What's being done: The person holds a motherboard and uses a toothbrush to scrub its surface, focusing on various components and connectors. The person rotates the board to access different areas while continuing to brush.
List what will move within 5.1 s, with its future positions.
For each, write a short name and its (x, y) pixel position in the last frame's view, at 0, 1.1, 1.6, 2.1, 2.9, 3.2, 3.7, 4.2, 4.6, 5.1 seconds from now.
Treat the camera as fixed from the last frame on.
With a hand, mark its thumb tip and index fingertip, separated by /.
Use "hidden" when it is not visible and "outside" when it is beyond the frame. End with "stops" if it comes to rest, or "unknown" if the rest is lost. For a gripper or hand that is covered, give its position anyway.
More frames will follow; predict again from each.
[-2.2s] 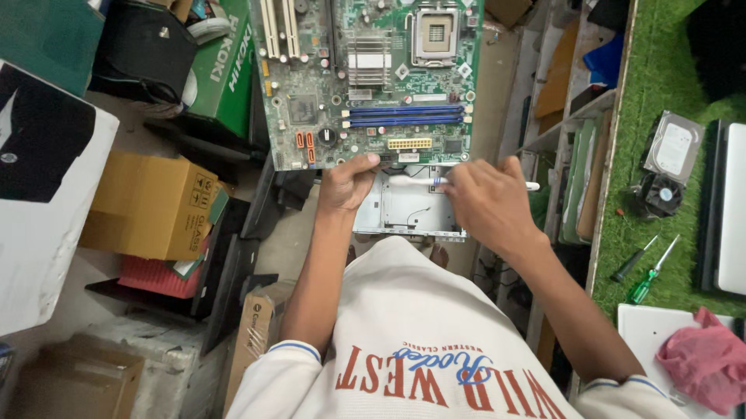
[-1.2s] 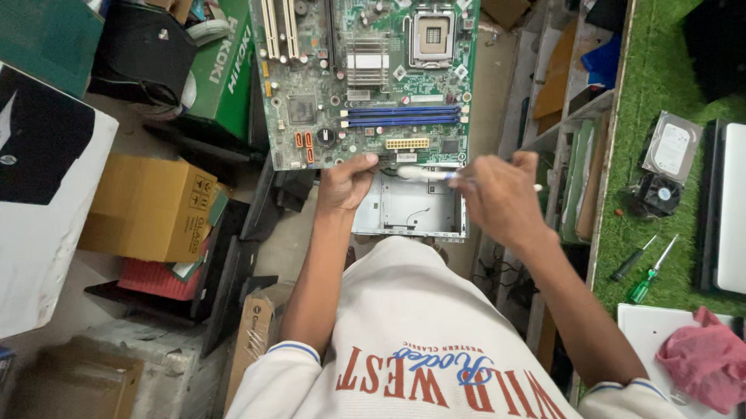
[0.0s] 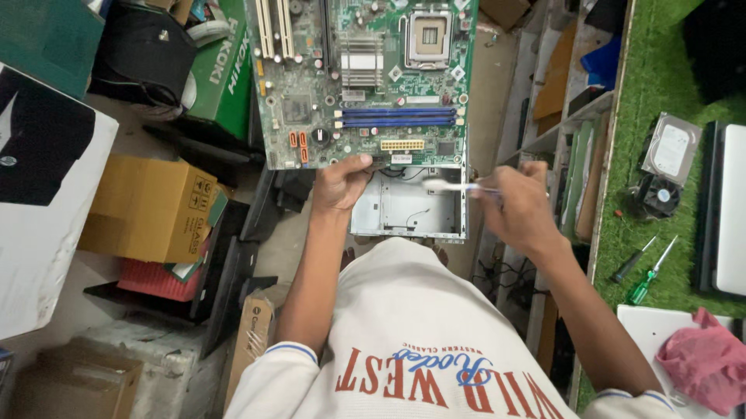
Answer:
green computer motherboard: (361, 69) (404, 100) (408, 102) (401, 66) (406, 72) (406, 66) (408, 71) (416, 74) (410, 75) (409, 79)
white and blue toothbrush: (487, 190) (515, 105) (529, 111) (507, 204) (465, 191) (480, 186) (452, 176) (471, 177) (475, 177) (506, 172)
left hand: (367, 159)/(356, 121) (317, 183)/(342, 139) (352, 174)/(358, 141) (353, 158)/(358, 127) (352, 164)/(355, 121) (352, 162)/(356, 122) (354, 160)/(365, 127) (360, 162)/(369, 128) (353, 163)/(364, 129) (351, 163)/(362, 133)
right hand: (479, 188)/(487, 189) (486, 102)/(478, 83) (580, 95)/(517, 103) (484, 197)/(488, 190) (435, 188)/(438, 183) (447, 180)/(457, 176) (420, 174)/(433, 172) (438, 175)/(453, 172) (442, 178)/(460, 175) (480, 173)/(493, 167)

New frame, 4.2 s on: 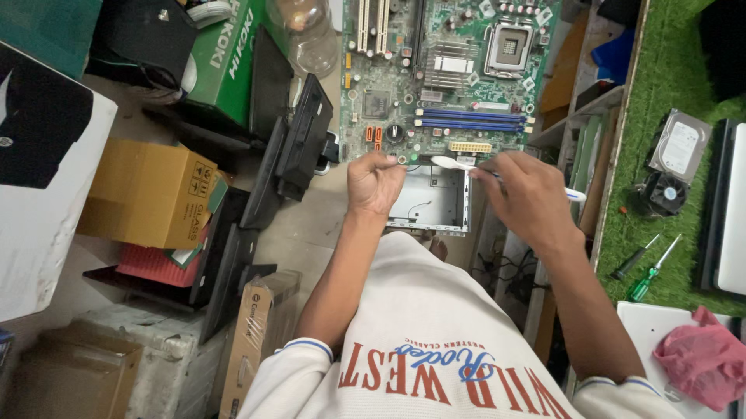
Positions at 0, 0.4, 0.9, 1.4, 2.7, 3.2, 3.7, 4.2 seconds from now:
green computer motherboard: (450, 71) (443, 72) (442, 76) (448, 81) (436, 66) stops
white and blue toothbrush: (507, 178) (509, 178) (542, 175) (541, 169) (485, 184) (488, 187) (483, 186) (497, 188)
left hand: (388, 159)/(397, 124) (381, 159)/(391, 125) (378, 159)/(389, 129) (380, 161)/(392, 133) (375, 157)/(383, 116) stops
right hand: (473, 175)/(488, 172) (476, 178)/(494, 175) (515, 175)/(528, 169) (515, 171)/(522, 164) (473, 186)/(468, 178) (473, 188)/(469, 179) (468, 185)/(464, 174) (480, 186)/(478, 174)

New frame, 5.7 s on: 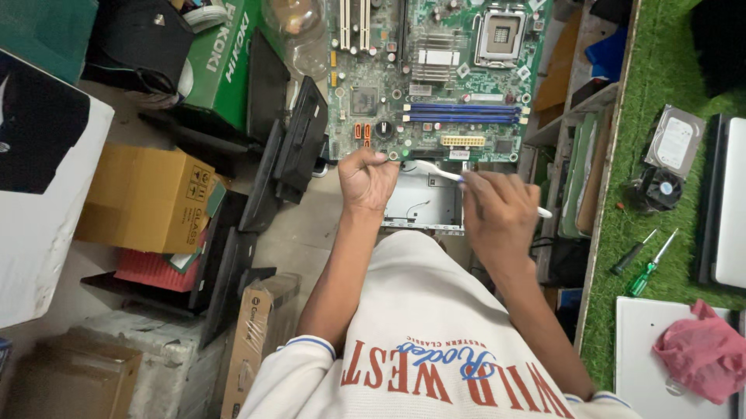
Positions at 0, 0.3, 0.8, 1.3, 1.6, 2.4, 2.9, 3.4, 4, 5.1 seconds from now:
white and blue toothbrush: (481, 187) (480, 183) (468, 182) (481, 187) (484, 192) (439, 214) (434, 214) (483, 197) (463, 188) (471, 183)
left hand: (377, 156)/(384, 117) (373, 153)/(382, 118) (377, 155)/(386, 118) (376, 156)/(384, 118) (374, 157)/(380, 117) (375, 156)/(383, 138) (378, 157)/(386, 135) (377, 160)/(384, 119) (378, 157)/(386, 121) (381, 156)/(393, 119)
right hand: (465, 187)/(465, 172) (460, 183)/(461, 169) (453, 182)/(452, 170) (463, 185)/(462, 171) (464, 187)/(463, 176) (432, 212)/(435, 198) (430, 209)/(433, 196) (467, 193)/(466, 182) (450, 191)/(448, 175) (458, 187)/(456, 175)

